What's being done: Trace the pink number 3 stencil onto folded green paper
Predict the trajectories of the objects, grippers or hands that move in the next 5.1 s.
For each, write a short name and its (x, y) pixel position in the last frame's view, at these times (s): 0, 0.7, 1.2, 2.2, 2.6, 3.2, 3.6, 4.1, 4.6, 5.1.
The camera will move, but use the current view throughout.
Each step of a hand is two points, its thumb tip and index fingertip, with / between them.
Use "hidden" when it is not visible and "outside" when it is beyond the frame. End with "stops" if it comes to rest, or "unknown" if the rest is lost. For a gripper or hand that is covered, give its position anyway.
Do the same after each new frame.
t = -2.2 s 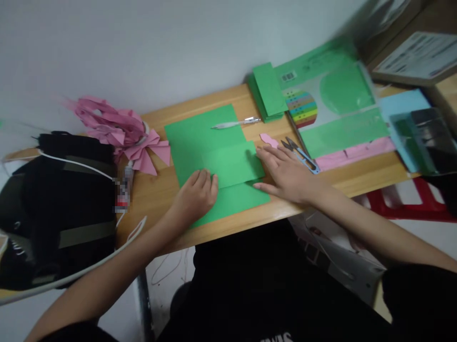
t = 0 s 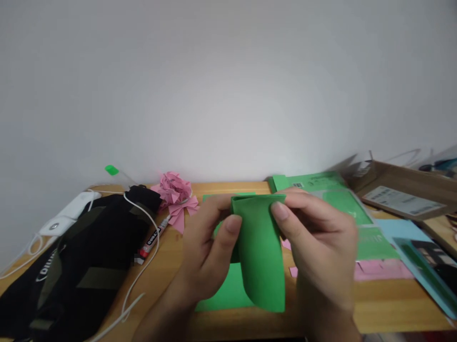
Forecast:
folded green paper: (260, 249) (256, 245) (258, 254) (258, 268) (258, 266) (261, 264) (250, 244) (248, 235) (253, 230) (245, 291)
left hand: (235, 217)/(252, 207) (236, 217)/(256, 208) (240, 223)/(252, 218) (246, 236)/(246, 230) (255, 241)/(252, 234) (260, 243)/(258, 237) (265, 231)/(263, 229) (251, 225)/(250, 225) (272, 236)/(265, 227) (273, 273)/(257, 276)
right hand: (270, 209)/(268, 211) (271, 217)/(267, 207) (271, 225)/(266, 219) (271, 237)/(261, 235) (272, 240)/(259, 230) (271, 238)/(257, 235) (269, 229)/(264, 224) (275, 221)/(270, 224) (280, 220)/(282, 215) (278, 290)/(284, 303)

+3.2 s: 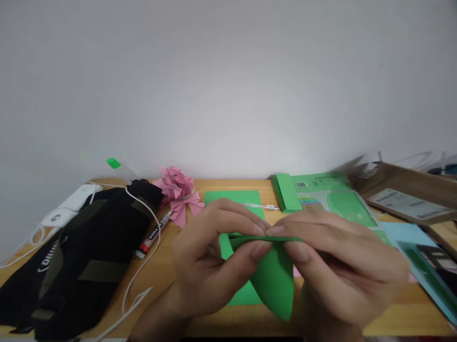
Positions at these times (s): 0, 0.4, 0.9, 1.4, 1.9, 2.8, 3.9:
folded green paper: (272, 270) (259, 246) (257, 237) (262, 232) (246, 290) (242, 297) (253, 304)
left hand: (272, 247)/(270, 240) (275, 233)/(273, 231) (260, 227)/(260, 227) (283, 239)/(275, 229) (275, 273)/(259, 275) (260, 334)/(270, 307) (240, 329)/(253, 307)
right hand: (281, 240)/(268, 238) (278, 230)/(276, 227) (284, 223)/(282, 227) (289, 222)/(297, 218) (281, 291)/(286, 303) (278, 333)/outside (282, 336)/outside

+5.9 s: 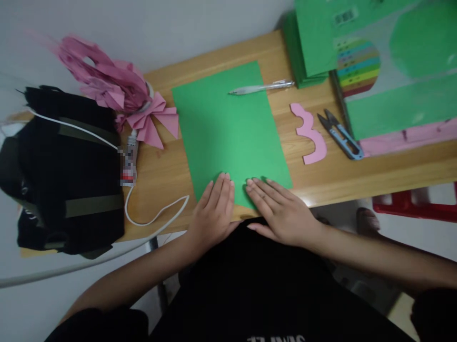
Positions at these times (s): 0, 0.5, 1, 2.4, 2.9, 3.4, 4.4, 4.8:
folded green paper: (241, 195) (248, 197) (253, 195) (232, 156) (247, 151) (258, 153) (255, 162) (255, 162)
pink number 3 stencil: (308, 132) (308, 132) (308, 132) (311, 139) (314, 145) (317, 145) (259, 151) (256, 154)
left hand: (248, 218)/(234, 183) (248, 214)/(238, 183) (254, 210)/(239, 182) (237, 137)/(234, 123) (235, 160)/(232, 117) (256, 159)/(248, 126) (232, 138)/(233, 121) (235, 144)/(236, 130)
right hand: (247, 225)/(246, 185) (259, 230)/(261, 189) (285, 215)/(280, 206) (292, 118)/(303, 116) (295, 125)/(303, 122) (297, 121)/(301, 120) (248, 118)/(256, 109) (244, 129)/(247, 120)

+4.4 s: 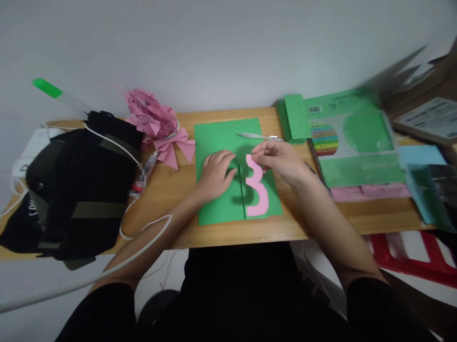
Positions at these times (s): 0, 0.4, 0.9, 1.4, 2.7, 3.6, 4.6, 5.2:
folded green paper: (251, 193) (251, 193) (252, 189) (257, 192) (249, 180) (250, 190) stops
pink number 3 stencil: (256, 183) (253, 185) (275, 180) (276, 185) (280, 184) (275, 181) (277, 166) (253, 184)
left hand: (235, 170)/(237, 157) (236, 175)/(238, 164) (238, 171)/(239, 159) (249, 172)/(250, 166) (241, 148)/(248, 164) (244, 184)/(246, 169) (245, 186)/(245, 169) (234, 180)/(245, 164)
right hand: (251, 159)/(257, 153) (246, 165)/(249, 159) (272, 158)/(272, 157) (267, 166)/(265, 165) (253, 162)/(262, 169) (269, 176)/(273, 161) (284, 151)/(285, 150) (248, 172)/(252, 168)

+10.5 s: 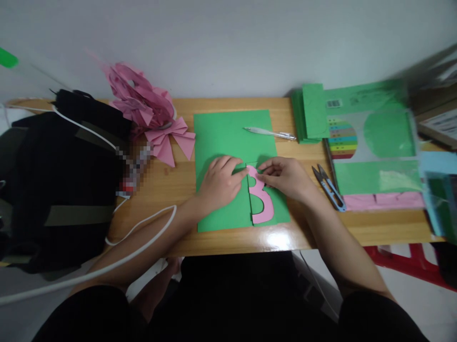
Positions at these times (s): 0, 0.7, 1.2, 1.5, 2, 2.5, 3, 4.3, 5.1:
left hand: (238, 176)/(248, 171) (238, 176)/(248, 171) (252, 188)/(248, 172) stops
right hand: (255, 177)/(259, 173) (254, 177)/(259, 172) (255, 177)/(259, 172) (255, 177)/(258, 172) (254, 177)/(259, 172) (254, 177)/(259, 172) (255, 177)/(259, 172) (258, 233)/(253, 214) (254, 238)/(253, 216)

